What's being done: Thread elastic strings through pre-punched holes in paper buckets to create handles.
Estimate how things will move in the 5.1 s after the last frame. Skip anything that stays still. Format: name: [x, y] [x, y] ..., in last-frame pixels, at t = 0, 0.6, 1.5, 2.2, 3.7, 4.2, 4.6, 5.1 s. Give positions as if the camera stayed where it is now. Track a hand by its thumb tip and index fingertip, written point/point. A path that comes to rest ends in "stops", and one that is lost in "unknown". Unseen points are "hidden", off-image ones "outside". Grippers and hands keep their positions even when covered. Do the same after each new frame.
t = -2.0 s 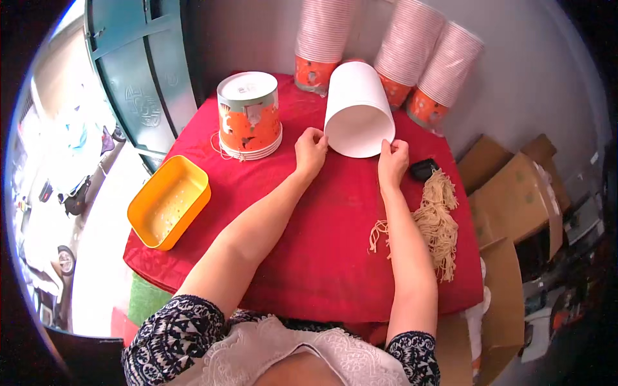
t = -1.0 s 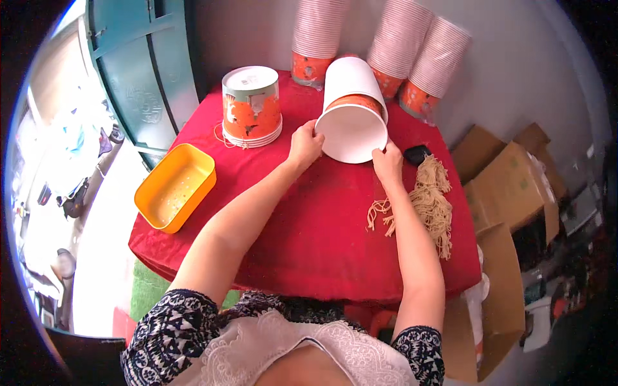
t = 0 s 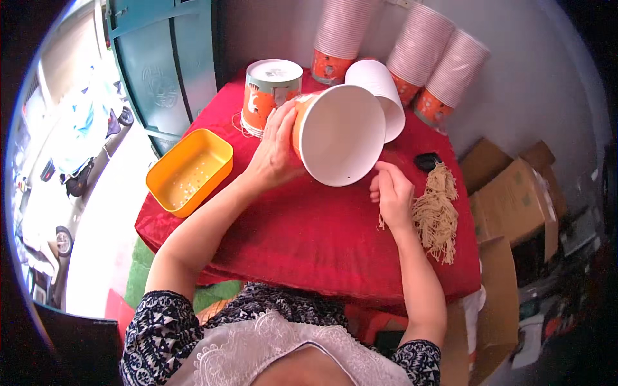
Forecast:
orange printed paper bucket: [336, 133] [333, 134] [332, 160] stops
left hand: [314, 159]/[297, 105] [305, 177]/[285, 109] [283, 152]/[279, 113] [284, 151]/[285, 126] [295, 148]/[297, 124] [336, 247]/[330, 220] [330, 238]/[318, 234] [310, 183]/[294, 197]
right hand: [380, 171]/[374, 167] [364, 182]/[357, 174] [422, 188]/[426, 183] [417, 206]/[414, 202] [339, 255]/[335, 252] [336, 251]/[330, 243] [332, 239]/[332, 236] [334, 238]/[337, 245]

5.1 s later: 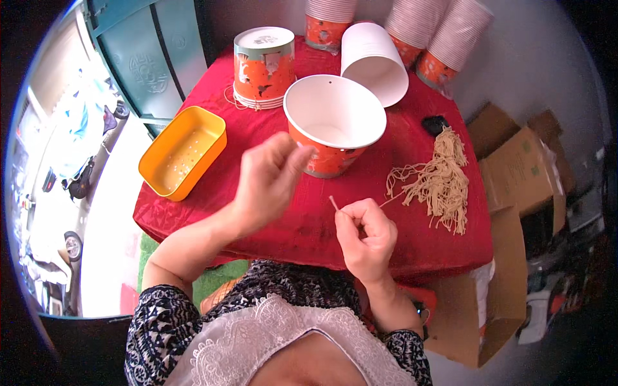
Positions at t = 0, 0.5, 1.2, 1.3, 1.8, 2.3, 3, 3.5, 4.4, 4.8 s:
orange printed paper bucket: [333, 125] [333, 125] [333, 125] [333, 125] [334, 123] [332, 121] [310, 109] [302, 124] [312, 121] [308, 121]
single beige elastic string: [387, 203] [396, 182] [397, 177] [396, 176] [395, 173] [410, 175] [394, 177] [394, 192] [388, 189] [346, 163]
left hand: [309, 151]/[292, 168] [297, 148]/[279, 161] [296, 149]/[280, 161] [296, 138]/[284, 146] [343, 145]/[329, 145] [336, 152]/[325, 151] [320, 159]/[317, 155] [319, 163]/[319, 161] [332, 156]/[328, 159] [331, 157]/[326, 164]
right hand: [339, 211]/[343, 218] [349, 174]/[357, 183] [346, 164]/[352, 171] [344, 159]/[351, 166] [347, 153]/[352, 158] [353, 167]/[357, 151] [339, 154]/[338, 146] [349, 169]/[348, 167] [345, 164]/[345, 160] [347, 164]/[352, 159]

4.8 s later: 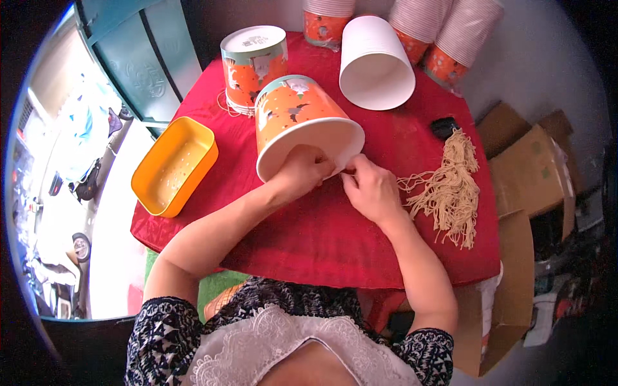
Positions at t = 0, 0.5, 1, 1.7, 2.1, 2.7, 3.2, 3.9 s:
single beige elastic string: [346, 172] [398, 195] [403, 192] [389, 200] [382, 187] [357, 181] [366, 201] [319, 222]
left hand: [330, 166]/[325, 173] [332, 177]/[330, 172] [325, 172]/[324, 169] [328, 172]/[326, 172] [324, 163]/[323, 166] [301, 158]/[303, 157] [313, 163]/[316, 156] [327, 173]/[328, 166]
right hand: [347, 173]/[352, 168] [340, 171]/[339, 176] [352, 173]/[344, 162] [337, 168]/[337, 164] [326, 177]/[331, 173] [297, 197]/[302, 194] [304, 190]/[314, 189] [345, 167]/[341, 158]

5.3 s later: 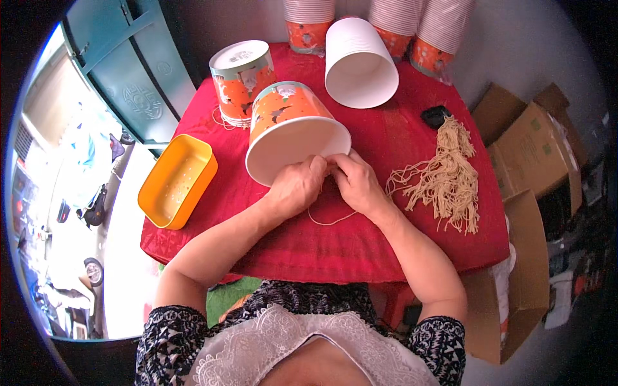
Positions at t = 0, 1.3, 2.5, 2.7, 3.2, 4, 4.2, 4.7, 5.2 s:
single beige elastic string: [322, 222] [327, 210] [328, 211] [330, 213] [336, 209] [344, 209] stops
right hand: [334, 168]/[329, 158] [336, 183]/[332, 177] [329, 178]/[333, 158] [332, 170]/[330, 157] [344, 179]/[337, 181] [337, 179]/[339, 174] [336, 176]/[338, 174] [335, 184]/[335, 185] [339, 175]/[347, 169]

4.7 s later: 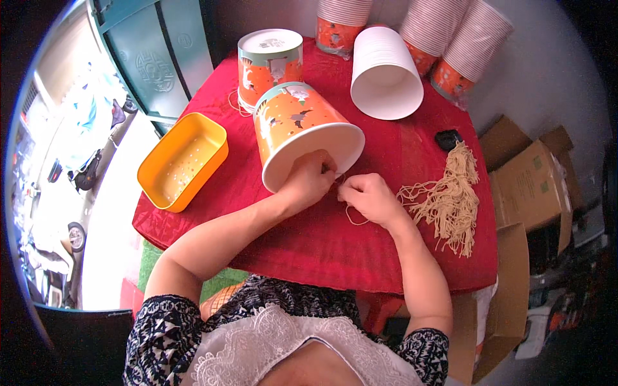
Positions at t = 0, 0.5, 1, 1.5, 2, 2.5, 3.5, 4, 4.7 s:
single beige elastic string: [348, 214] [353, 216] [341, 180] [352, 219] [334, 172] [328, 175] [332, 178] [352, 213] [352, 216]
left hand: [332, 170]/[331, 170] [331, 169]/[330, 171] [330, 173]/[330, 171] [330, 174]/[330, 170] [330, 175]/[331, 165] [330, 170]/[331, 167] [326, 169]/[321, 166] [319, 180]/[323, 177] [323, 174]/[320, 176]
right hand: [345, 190]/[344, 190] [350, 181]/[359, 177] [345, 180]/[346, 176] [340, 176]/[343, 174] [338, 176]/[342, 170] [339, 185]/[337, 176] [340, 177]/[338, 174] stops

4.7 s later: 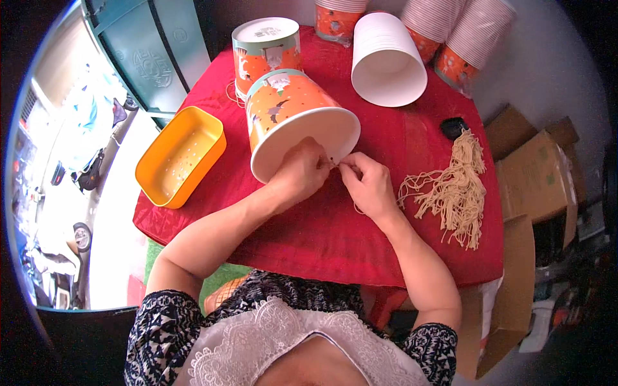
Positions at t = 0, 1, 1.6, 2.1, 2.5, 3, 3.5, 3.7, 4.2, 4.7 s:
orange printed paper bucket: [297, 124] [296, 125] [303, 122] [305, 125] [313, 171] [314, 117] [295, 114] [295, 122] [280, 133] [280, 133]
single beige elastic string: [355, 207] [353, 202] [356, 202] [364, 196] [379, 198] [397, 117] [376, 157] [374, 165] [362, 155] [340, 158]
left hand: [325, 164]/[321, 166] [319, 159]/[315, 159] [320, 162]/[315, 161] [335, 221]/[315, 222] [272, 227]/[309, 209] [287, 181]/[277, 179] [308, 159]/[304, 155] [320, 167]/[310, 165] [319, 199]/[327, 167] [321, 212]/[321, 207]
right hand: [343, 166]/[343, 163] [352, 171]/[355, 174] [346, 156]/[350, 168] [367, 128]/[374, 139] [375, 124]/[384, 130] [404, 134]/[410, 133] [425, 224]/[412, 238] [446, 216]/[422, 232] [421, 185]/[403, 201] [373, 199]/[386, 169]

